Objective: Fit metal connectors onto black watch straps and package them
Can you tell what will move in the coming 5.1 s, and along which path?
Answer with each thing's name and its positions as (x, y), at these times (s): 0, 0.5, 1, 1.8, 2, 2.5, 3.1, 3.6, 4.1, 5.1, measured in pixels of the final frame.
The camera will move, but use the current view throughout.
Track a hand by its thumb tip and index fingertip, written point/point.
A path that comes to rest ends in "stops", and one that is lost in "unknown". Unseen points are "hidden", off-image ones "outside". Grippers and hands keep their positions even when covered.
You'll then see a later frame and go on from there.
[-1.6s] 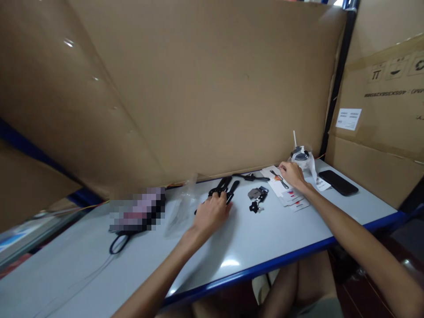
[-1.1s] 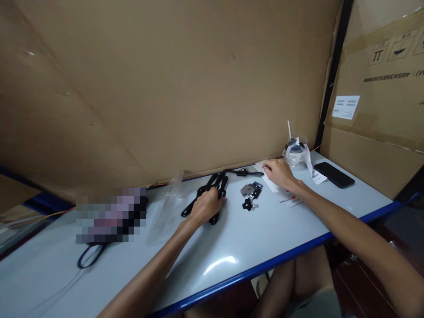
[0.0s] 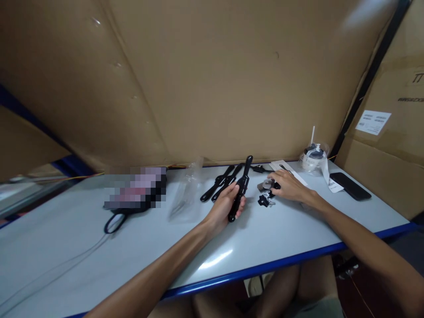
black watch strap: (241, 187) (251, 181) (252, 187) (255, 189) (257, 188) (255, 187) (246, 187) (248, 187) (246, 188) (232, 185)
gray metal plate: (267, 185) (257, 183) (250, 186) (253, 187) (252, 187) (251, 186) (246, 185) (247, 186) (246, 185) hidden
small black connector piece: (263, 201) (263, 201) (263, 201) (263, 201) (263, 201) (263, 201) (263, 201) (265, 198) (270, 191) (244, 183)
left hand: (243, 184)/(244, 190) (244, 177)/(245, 194) (257, 187)/(250, 195) (256, 188)/(255, 198) (258, 191)/(255, 198) (256, 188)/(250, 198) (251, 187)/(244, 196) (253, 187)/(246, 196) (252, 188)/(245, 196) (250, 185)/(245, 193)
right hand: (273, 188)/(267, 180) (264, 191)/(258, 182) (259, 196)/(255, 189) (258, 188)/(263, 195) (258, 188)/(263, 195) (262, 182)/(262, 190) (273, 197)/(265, 196) (266, 205)/(261, 196) (265, 194)/(271, 189) (252, 179)/(255, 184)

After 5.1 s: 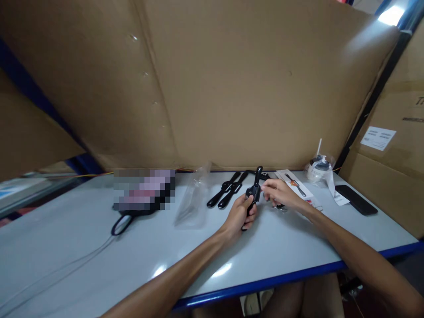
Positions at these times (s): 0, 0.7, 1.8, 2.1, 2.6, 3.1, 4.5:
small black connector piece: (252, 192) (256, 192) (259, 196) (260, 196) (259, 197) (255, 193) (255, 191)
left hand: (259, 193)/(253, 201) (261, 195)/(255, 205) (264, 199)/(258, 210) (263, 200)/(257, 210) (263, 198)/(262, 206) (258, 194)/(253, 204) (258, 193)/(248, 204)
right hand: (260, 188)/(263, 193) (259, 193)/(263, 197) (254, 190)/(259, 192) (254, 191)/(259, 192) (253, 191)/(259, 192) (257, 192)/(259, 195) (284, 183)/(282, 187)

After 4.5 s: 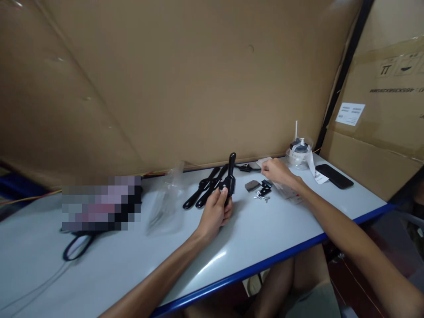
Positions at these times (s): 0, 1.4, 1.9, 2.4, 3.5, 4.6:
black watch strap: (227, 185) (234, 191) (236, 194) (236, 192) (233, 196) (237, 198)
small black connector piece: (225, 184) (232, 189) (234, 191) (234, 190) (231, 193) hidden
thin silver screwdriver tool: (263, 169) (240, 177) (238, 186) (240, 181) (241, 177) hidden
left hand: (233, 185)/(226, 198) (234, 190)/(232, 199) (237, 193)/(236, 200) (238, 192)/(234, 199) (240, 190)/(233, 200) (239, 195)/(235, 203)
right hand: (265, 171)/(264, 175) (246, 180)/(243, 179) (239, 189)/(235, 189) (240, 180)/(244, 178) (239, 188)/(237, 193) (238, 193)/(232, 192)

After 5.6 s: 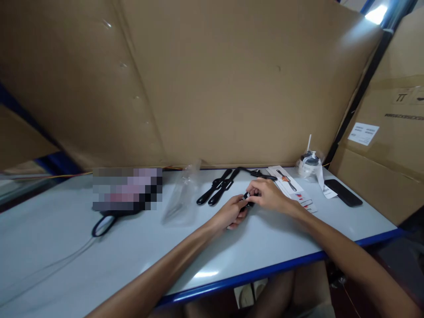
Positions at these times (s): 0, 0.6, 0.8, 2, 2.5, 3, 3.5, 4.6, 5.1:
right hand: (248, 199)/(248, 196) (248, 194)/(247, 197) (248, 193)/(249, 197) (247, 190)/(249, 196) (250, 194)/(248, 198) (250, 193)/(249, 198) (253, 197)/(248, 201) (250, 194)/(249, 200) (251, 194)/(249, 200)

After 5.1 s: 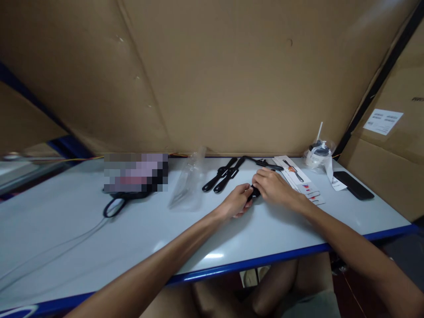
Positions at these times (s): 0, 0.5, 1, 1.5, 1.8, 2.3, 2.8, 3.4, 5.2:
black watch strap: (254, 192) (254, 191) (255, 189) (253, 189) (253, 189) (253, 191) (252, 183) (250, 177) (250, 179)
left hand: (253, 188)/(252, 193) (258, 189)/(253, 193) (257, 190)/(251, 193) (253, 190)/(255, 189) (253, 191)/(257, 189) (255, 192)/(256, 191) (254, 186)/(250, 186) (255, 182)/(246, 186) (253, 185)/(250, 186)
right hand: (257, 183)/(255, 189) (254, 182)/(253, 187) (256, 181)/(256, 184) (255, 180)/(257, 187) (253, 180)/(255, 188) (251, 183)/(255, 191) (261, 167)/(262, 177) (250, 185)/(251, 190) (255, 180)/(248, 175)

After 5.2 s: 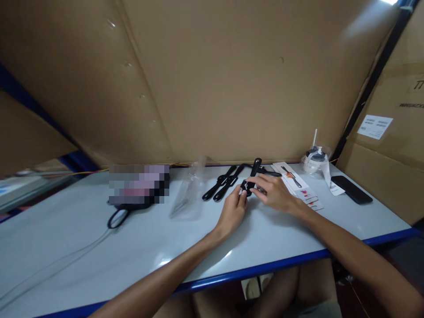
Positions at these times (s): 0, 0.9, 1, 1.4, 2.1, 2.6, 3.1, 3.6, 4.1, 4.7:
black watch strap: (248, 186) (248, 185) (249, 186) (251, 189) (249, 187) (249, 186) (248, 184) (246, 182) (251, 181) (291, 172)
left hand: (251, 192)/(248, 193) (246, 191)/(249, 190) (246, 192)/(250, 190) (247, 195)/(252, 189) (239, 203)/(247, 184) (237, 206)/(246, 182) unknown
right hand: (252, 188)/(246, 183) (253, 184)/(251, 182) (252, 187)/(250, 182) (251, 188)/(253, 191) (251, 185)/(251, 194) (250, 184)/(251, 194) (252, 182)/(250, 190) (246, 186)/(251, 195) (250, 181)/(251, 186) (290, 173)/(289, 174)

